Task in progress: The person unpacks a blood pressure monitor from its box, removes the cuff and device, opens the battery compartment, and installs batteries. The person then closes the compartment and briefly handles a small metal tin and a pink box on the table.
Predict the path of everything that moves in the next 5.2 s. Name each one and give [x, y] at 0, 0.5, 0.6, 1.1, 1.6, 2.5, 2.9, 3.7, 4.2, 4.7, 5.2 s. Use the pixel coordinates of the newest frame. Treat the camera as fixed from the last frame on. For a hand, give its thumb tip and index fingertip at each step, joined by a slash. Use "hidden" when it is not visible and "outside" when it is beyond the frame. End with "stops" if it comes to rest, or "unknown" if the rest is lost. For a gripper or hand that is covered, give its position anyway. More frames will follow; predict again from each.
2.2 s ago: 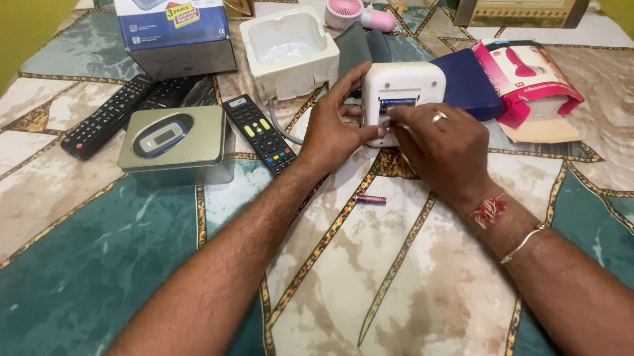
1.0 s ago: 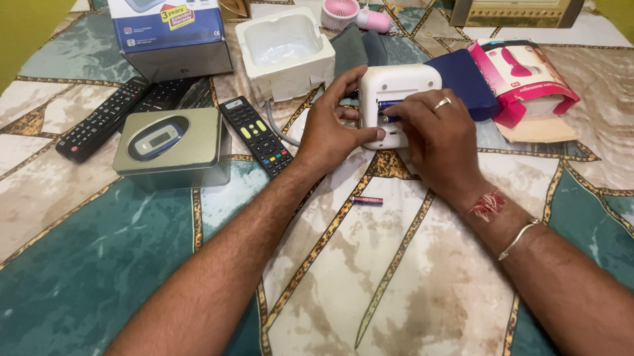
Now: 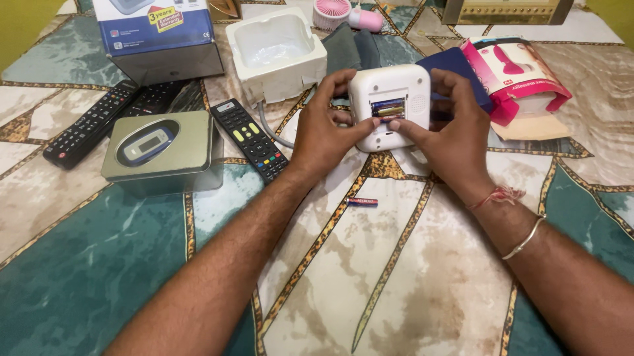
white blood pressure monitor: [390, 107] [380, 100] [382, 102] [387, 98] [389, 100] [387, 99] [387, 99] [386, 99] [390, 101] [394, 104] [434, 86]
blue and red battery: [389, 118] [379, 115] [379, 116] [382, 114] [383, 116] [383, 112] [383, 112] [383, 113] [385, 114] [386, 118] [424, 95]
blue and red battery: [362, 202] [362, 202] [362, 202] [362, 202] [362, 202] [359, 196] [398, 118] [384, 121] [385, 120] [384, 127] [423, 104]
left hand: [375, 125]/[353, 73] [365, 122]/[345, 64] [368, 123]/[347, 64] [370, 127]/[351, 63] [367, 126]/[355, 61] [372, 121]/[354, 59] [371, 119]/[353, 58] [371, 122]/[353, 60] [372, 124]/[356, 59] [373, 124]/[364, 61] [326, 93]/[322, 69]
right hand: [395, 124]/[433, 75] [407, 120]/[426, 79] [402, 120]/[426, 79] [393, 118]/[425, 81] [396, 122]/[428, 83] [353, 207]/[349, 194] [403, 112]/[403, 101] [400, 126]/[408, 113] [401, 131]/[413, 97] [396, 128]/[418, 101] [445, 93]/[455, 80]

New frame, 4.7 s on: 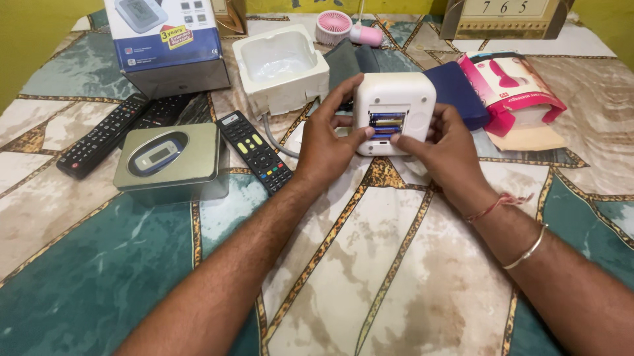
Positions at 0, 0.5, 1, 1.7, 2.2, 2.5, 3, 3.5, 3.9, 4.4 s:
white blood pressure monitor: [393, 114] [432, 96] [424, 109] [393, 137] [398, 142] [398, 142] [398, 142] [396, 138] stops
blue and red battery: [386, 127] [423, 104] [416, 115] [389, 141] [394, 142] [394, 142] [394, 142] hidden hidden hidden
blue and red battery: [384, 135] [421, 113] [416, 122] [391, 148] [396, 148] [396, 148] [396, 148] hidden hidden hidden
white battery cover: [296, 139] [296, 139] [323, 132] [338, 104] [380, 106] [395, 109] [408, 120] [393, 130] [390, 132] [390, 138]
left hand: [374, 133]/[364, 73] [328, 103]/[324, 80] [335, 142]/[311, 125] [330, 94]/[329, 89] [361, 104]/[369, 91] [374, 109]/[379, 95] [378, 132]/[380, 122] [373, 135]/[370, 105] [387, 152]/[372, 109] [396, 176]/[376, 119]
right hand: [396, 136]/[417, 110] [443, 102]/[452, 90] [439, 106]/[440, 102] [405, 135]/[427, 137] [414, 115]/[407, 103] [408, 126]/[413, 109] [423, 119]/[422, 116] [406, 130]/[416, 118] [399, 132]/[404, 118] [400, 155]/[395, 118]

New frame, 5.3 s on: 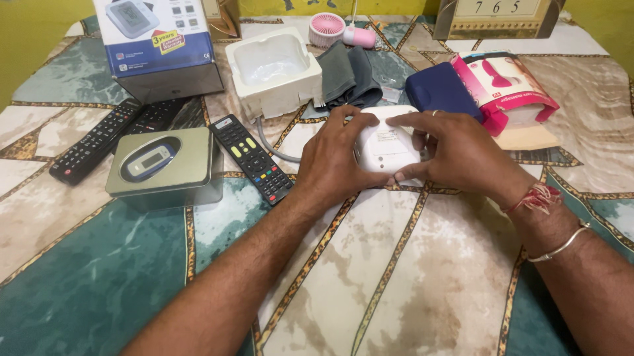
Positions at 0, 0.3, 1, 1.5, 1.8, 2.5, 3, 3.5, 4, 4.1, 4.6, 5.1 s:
white blood pressure monitor: [387, 141] [390, 143] [391, 140] [392, 134] [397, 124] [417, 142] [430, 147] [438, 153] [438, 155] [447, 163] outside outside
left hand: [391, 182]/[375, 122] [392, 183]/[375, 125] [392, 181]/[370, 105] [397, 155]/[351, 85] [382, 135]/[363, 98] [364, 121]/[379, 119] [380, 127]/[394, 118] [398, 145]/[402, 113] [404, 171]/[403, 111] [418, 179]/[414, 116] outside outside
right hand: [398, 182]/[390, 122] [396, 183]/[392, 123] [390, 181]/[405, 94] [406, 153]/[407, 114] [418, 133]/[407, 125] [448, 142]/[435, 131] [468, 148]/[462, 129] [475, 170]/[485, 140] [467, 176]/[479, 139] [476, 180]/[484, 149] outside outside

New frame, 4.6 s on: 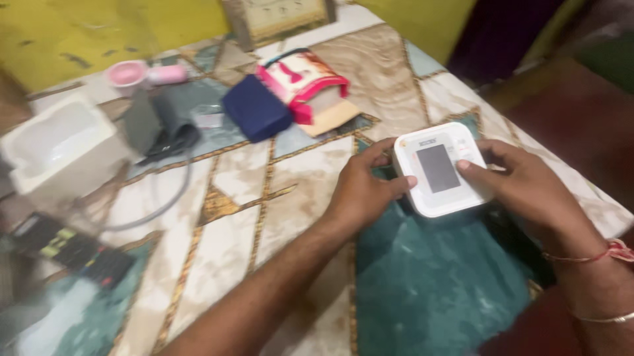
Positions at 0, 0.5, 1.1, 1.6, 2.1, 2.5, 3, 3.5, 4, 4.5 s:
white blood pressure monitor: [443, 169] [549, 204] hidden hidden hidden hidden hidden hidden hidden hidden
left hand: [412, 183]/[398, 140] [537, 217]/[498, 176] [414, 160]/[395, 131] [73, 154]/[32, 139] outside outside outside outside outside outside
right hand: [461, 165]/[467, 159] [567, 191]/[572, 186] [455, 144]/[473, 111] [155, 166]/[154, 123] outside outside outside outside outside outside

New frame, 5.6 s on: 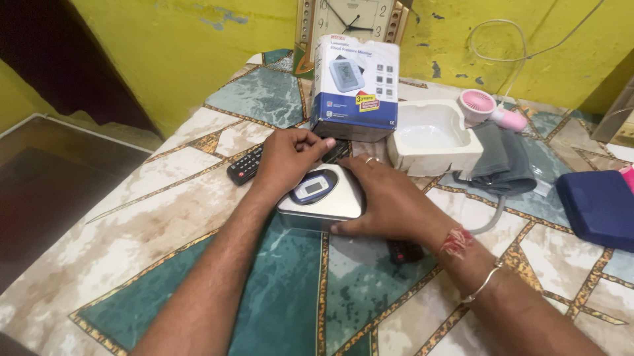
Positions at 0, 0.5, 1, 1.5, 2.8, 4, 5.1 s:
metal tin lid with oval window: [321, 192] [330, 185] [339, 170] [305, 153] [294, 156] stops
metal tin base: [319, 214] [329, 208] [340, 199] [347, 193] [349, 198] [344, 201] [344, 201]
blue and white pulse oximeter: [312, 188] [312, 188] [312, 188] [312, 188] [340, 183] [348, 157] [207, 226]
left hand: [333, 143]/[324, 151] [340, 192]/[334, 165] [342, 203]/[339, 153] [312, 183]/[292, 134] [337, 168]/[332, 156] [331, 145]/[329, 147] [186, 223]/[181, 220]
right hand: [339, 232]/[345, 160] [347, 224]/[352, 157] [355, 223]/[369, 138] [367, 227]/[367, 158] [356, 194]/[355, 163] [355, 164]/[356, 144] [193, 250]/[195, 219]

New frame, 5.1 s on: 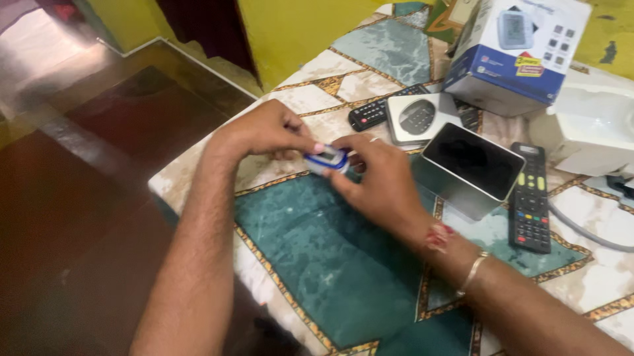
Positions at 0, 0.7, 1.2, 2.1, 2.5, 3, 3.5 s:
blue and white pulse oximeter: [326, 159] [281, 189] [281, 189] [281, 189] hidden hidden hidden
left hand: [316, 149]/[307, 148] [349, 133]/[340, 120] [495, 148]/[486, 134] outside outside outside outside
right hand: [327, 173]/[335, 145] [366, 196]/[373, 158] [494, 211]/[534, 161] outside outside outside outside

